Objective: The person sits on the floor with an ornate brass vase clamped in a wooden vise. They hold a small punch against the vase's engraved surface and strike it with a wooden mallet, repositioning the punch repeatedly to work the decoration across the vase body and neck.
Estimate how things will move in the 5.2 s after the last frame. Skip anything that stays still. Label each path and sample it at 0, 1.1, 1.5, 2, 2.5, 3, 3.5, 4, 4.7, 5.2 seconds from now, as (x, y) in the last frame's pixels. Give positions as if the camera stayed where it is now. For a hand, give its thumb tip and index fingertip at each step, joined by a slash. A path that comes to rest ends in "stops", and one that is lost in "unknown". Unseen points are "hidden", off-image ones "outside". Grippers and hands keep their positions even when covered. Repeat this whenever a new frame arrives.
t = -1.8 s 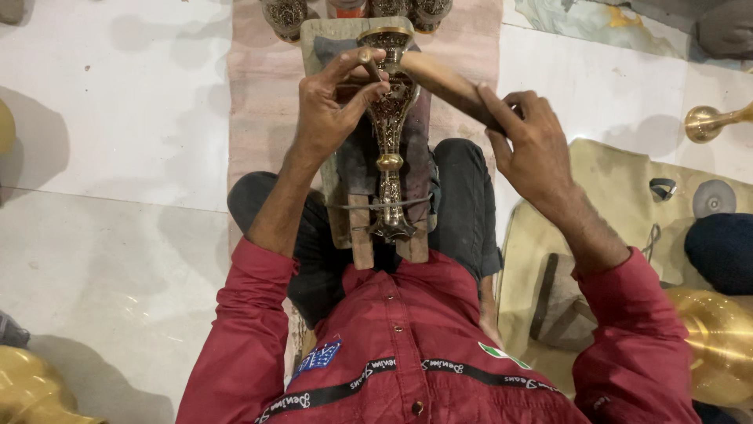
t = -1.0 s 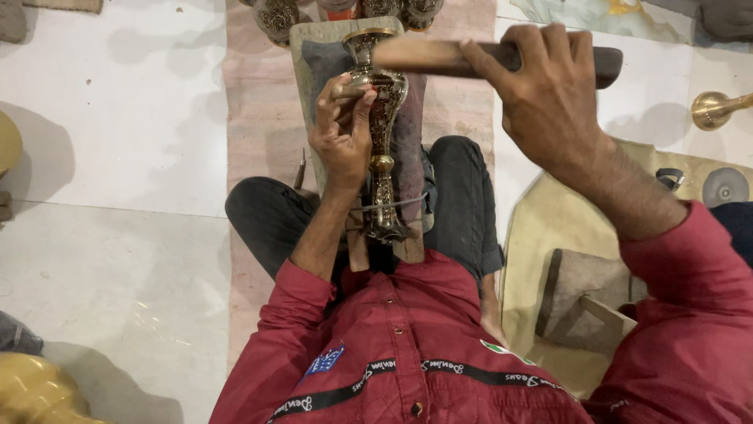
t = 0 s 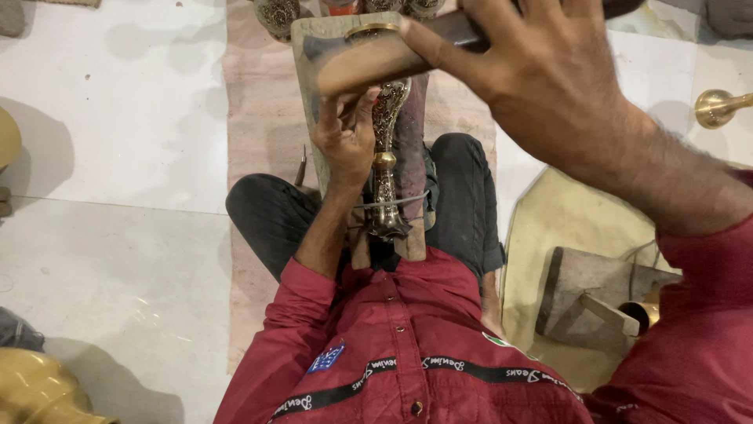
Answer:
wooden mallet stick: (471, 33) (437, 38) (399, 33) (408, 31) (450, 87) (450, 96) (472, 77) (449, 60) (402, 41) (417, 39)
small metal punch: (356, 95) (360, 85) (361, 84) (363, 82) (349, 78) (374, 81) (368, 88) (369, 100) (372, 92) (374, 91)
left hand: (371, 96)/(353, 80) (376, 97)/(360, 71) (375, 94)/(361, 67) (368, 95)/(362, 65) (362, 91)/(340, 55) (381, 101)/(375, 58) (378, 101)/(367, 67) (373, 107)/(366, 83) (379, 106)/(372, 76) (382, 106)/(374, 75)
right hand: (473, 53)/(431, 41) (470, 45)/(414, 34) (475, 50)/(423, 23) (490, 57)/(440, 22) (472, 122)/(462, 75) (472, 127)/(462, 84) (486, 84)/(459, 60) (469, 64)/(417, 55) (463, 73)/(438, 37) (462, 75)/(439, 39)

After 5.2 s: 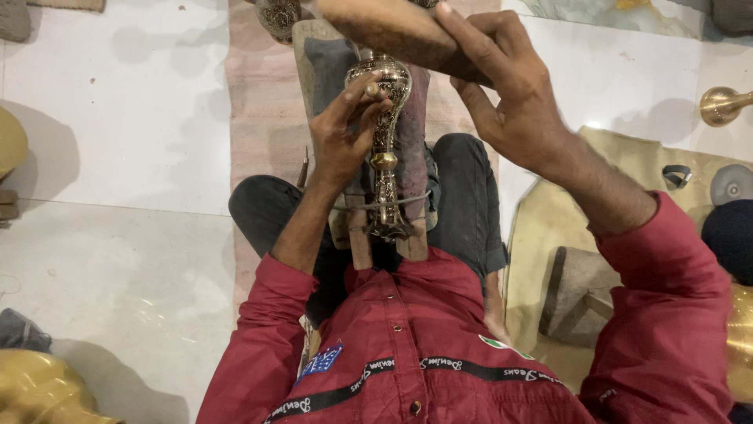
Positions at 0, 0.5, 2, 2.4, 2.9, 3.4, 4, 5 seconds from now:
wooden mallet stick: (418, 39) (410, 46) (438, 63) (478, 44) (477, 49) (498, 47) (442, 65) (511, 73)
small metal punch: (375, 92) (378, 90) hidden (393, 78) (396, 78) (400, 80) (398, 89) (412, 93)
left hand: (384, 107)/(376, 75) (380, 107)/(375, 76) (389, 102)/(391, 66) (390, 103)/(397, 63) (389, 104)/(400, 67) (393, 105)/(402, 66) (395, 101)/(407, 68) (397, 109)/(416, 79)
right hand: (464, 75)/(440, 39) (458, 78)/(445, 29) (475, 82)/(448, 51) (477, 85)/(494, 27) (476, 85)/(483, 45) (481, 88)/(512, 35) (489, 90)/(475, 55) (498, 104)/(535, 63)

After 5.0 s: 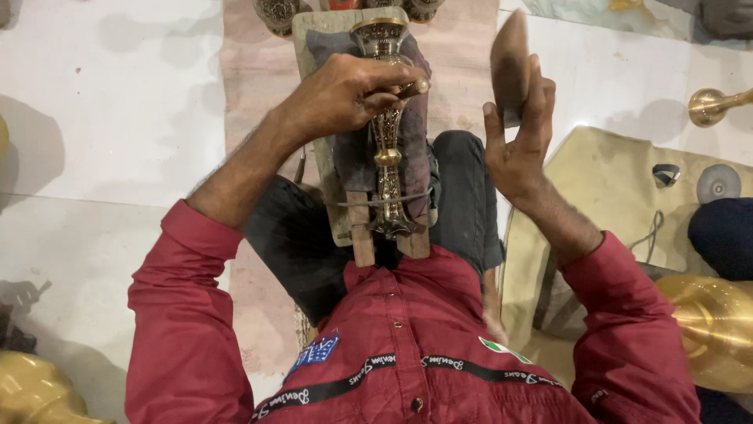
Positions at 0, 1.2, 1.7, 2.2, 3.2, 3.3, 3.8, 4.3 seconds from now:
wooden mallet stick: (511, 71) (452, 67) (436, 60) (435, 52) (453, 59) (450, 60) (452, 69) (455, 72)
small metal punch: (411, 90) (385, 80) (387, 84) (388, 82) (396, 81) stops
left hand: (396, 105)/(416, 75) (382, 97)/(390, 63) (384, 94)/(389, 61) (387, 92)/(393, 66) (389, 92)/(393, 77) (389, 92)/(393, 71) (395, 93)/(399, 83) (390, 92)/(393, 80)
right hand: (497, 102)/(534, 62) (481, 114)/(483, 65) (488, 84)/(462, 45) (486, 79)/(461, 41) (495, 92)/(494, 49) (495, 91)/(483, 55) (508, 92)/(483, 57) (502, 101)/(489, 64)

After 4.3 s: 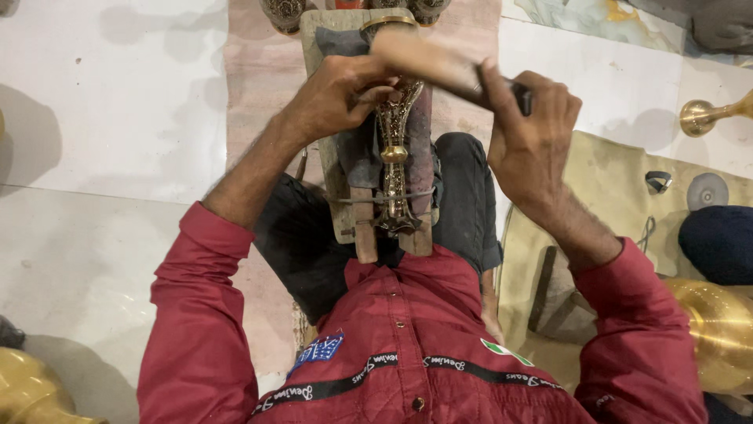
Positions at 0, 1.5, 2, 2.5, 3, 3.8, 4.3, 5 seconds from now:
wooden mallet stick: (456, 75) (439, 20) (434, 17) (463, 25) (478, 73) (488, 69) (439, 49) (416, 32)
small metal punch: (398, 85) (361, 80) (361, 77) (365, 79) (377, 80) (395, 85) (327, 6) (323, 18)
left hand: (391, 93)/(395, 82) (373, 89)/(349, 60) (377, 88)/(357, 61) (375, 93)/(353, 61) (381, 95)/(383, 69) (382, 102)/(392, 78) (346, 22)/outside (342, 28)/(322, 0)
right hand: (502, 106)/(491, 69) (494, 29)/(427, 11) (506, 37)/(439, 14) (507, 42)/(455, 18) (510, 88)/(482, 53) (511, 109)/(527, 64) (427, 101)/(436, 77) (386, 92)/(409, 60)

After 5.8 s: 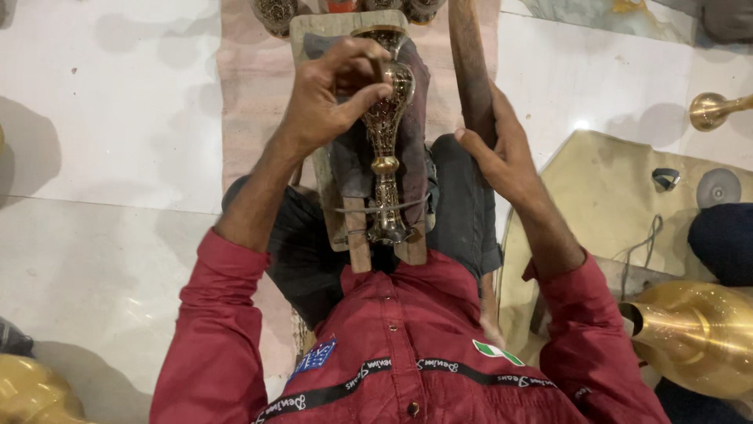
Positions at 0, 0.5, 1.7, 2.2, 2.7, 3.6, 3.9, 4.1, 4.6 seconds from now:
wooden mallet stick: (472, 68) (455, 90) (519, 58) (495, 79) (483, 88) (488, 100) (524, 117) (506, 112) (535, 130)
small metal punch: (376, 68) (406, 77) (410, 80) (416, 81) (418, 84) (422, 88) (424, 90) stops
left hand: (383, 90)/(383, 59) (398, 96)/(412, 64) (401, 98)/(421, 64) (401, 100)/(424, 71) (404, 99)/(432, 70) (401, 95)/(435, 73) (397, 100)/(434, 84) stops
right hand: (461, 133)/(482, 79) (487, 135)/(481, 89) (491, 111)/(536, 55) (499, 119)/(506, 76) (504, 127)/(515, 79) (506, 144)/(518, 104) (509, 146)/(545, 110) (506, 149)/(531, 109) (510, 158)/(555, 128)

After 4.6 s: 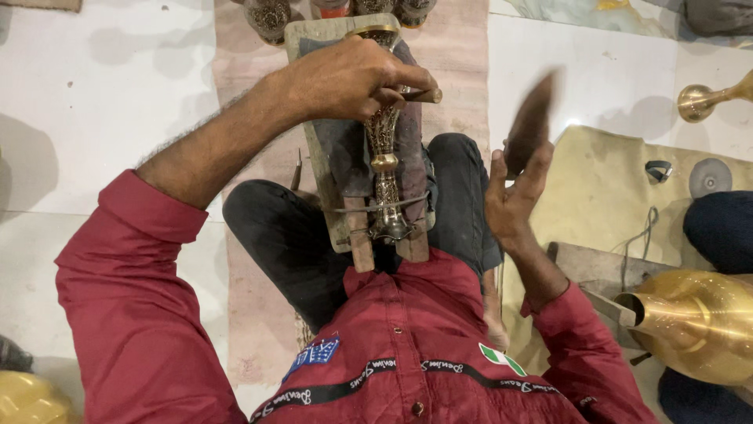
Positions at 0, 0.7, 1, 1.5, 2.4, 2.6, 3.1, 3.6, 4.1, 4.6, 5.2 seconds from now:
wooden mallet stick: (528, 127) (458, 108) (518, 71) (523, 70) (479, 59) (491, 47) (400, 50) (446, 47) (442, 48) (424, 49) (397, 41)
small metal punch: (420, 95) (401, 77) (400, 76) (399, 74) (355, 90) (357, 92) (358, 91) (361, 96) (363, 91) (365, 89) (367, 85)
left hand: (392, 104)/(430, 86) (391, 96)/(411, 63) (391, 91)/(407, 61) (391, 92)/(410, 59) (372, 103)/(348, 74) (370, 101)/(347, 74) (374, 101)/(359, 83) (374, 98)/(362, 82) (378, 102)/(361, 74) (376, 98)/(368, 75) (371, 95)/(367, 70)
right hand: (505, 156)/(548, 125) (477, 155)/(483, 108) (501, 125)/(539, 69) (509, 116)/(544, 61) (515, 76)/(477, 49) (522, 56)/(476, 40) (478, 57)/(419, 39) (475, 57)/(420, 43) (471, 64)/(406, 39) (467, 56)/(417, 36) (460, 57)/(419, 21)

